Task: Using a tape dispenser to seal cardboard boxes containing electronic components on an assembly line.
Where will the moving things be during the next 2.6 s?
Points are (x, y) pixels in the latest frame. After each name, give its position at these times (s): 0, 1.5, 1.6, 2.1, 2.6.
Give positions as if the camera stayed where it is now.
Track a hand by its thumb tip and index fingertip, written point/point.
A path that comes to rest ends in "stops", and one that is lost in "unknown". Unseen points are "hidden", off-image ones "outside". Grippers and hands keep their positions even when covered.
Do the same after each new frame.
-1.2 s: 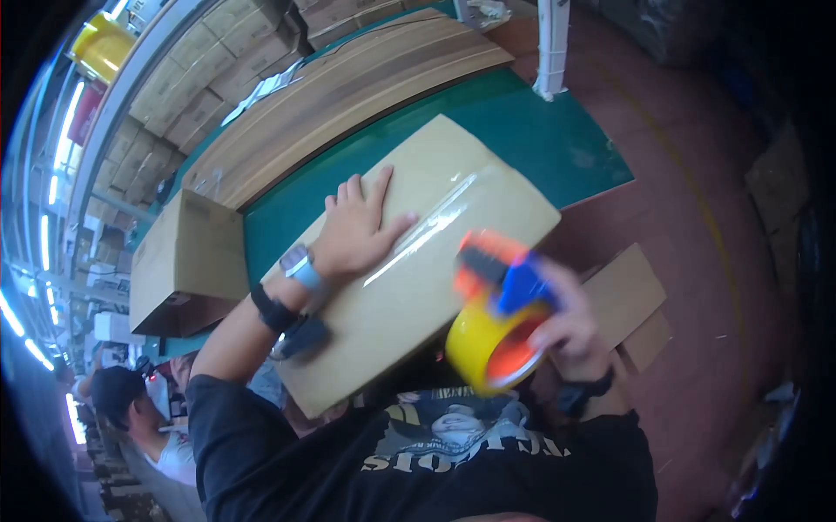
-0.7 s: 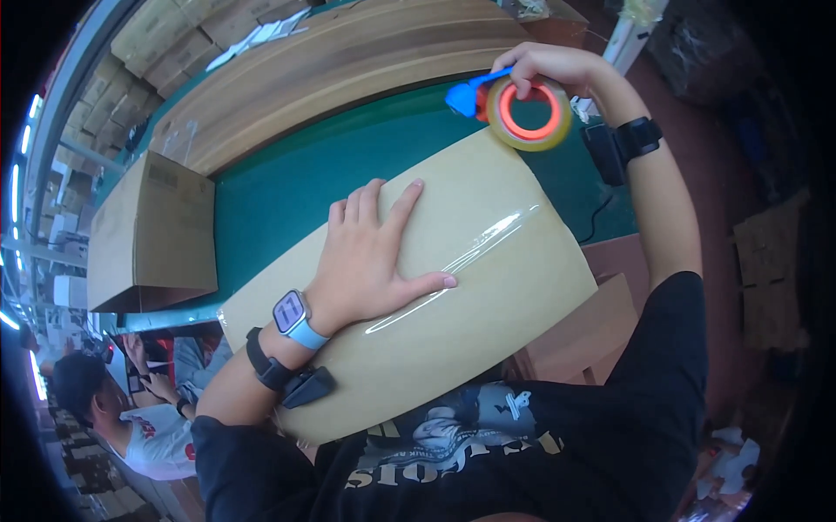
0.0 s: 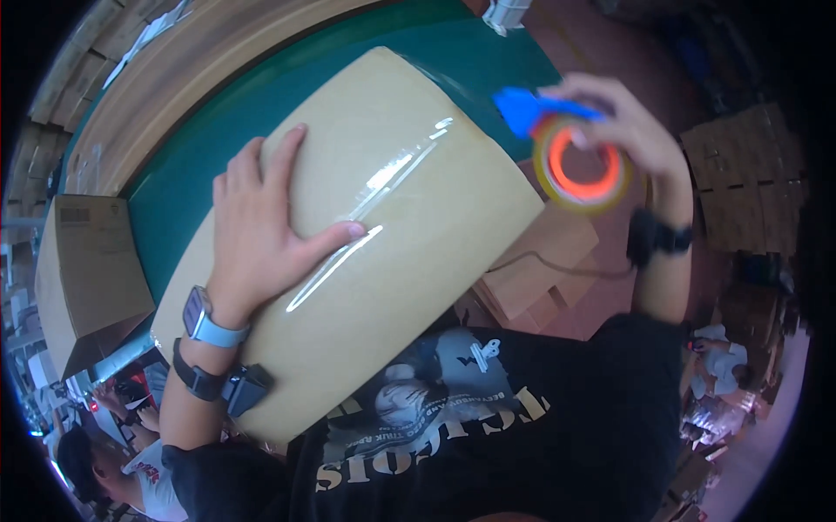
orange and blue tape dispenser with yellowish tape roll: (568, 150) (487, 310) (504, 301) (511, 215) (506, 169)
long taped cardboard box: (346, 248) (322, 208) (317, 202) (320, 209) (302, 212)
left hand: (356, 230)/(297, 132) (461, 181)/(475, 166) (465, 186)/(482, 166) (398, 73)/(366, 26) (175, 260)/(173, 215)
right hand: (577, 151)/(542, 111) (496, 314)/(484, 278) (522, 308)/(500, 271) (524, 247)/(506, 180) (524, 192)/(499, 137)

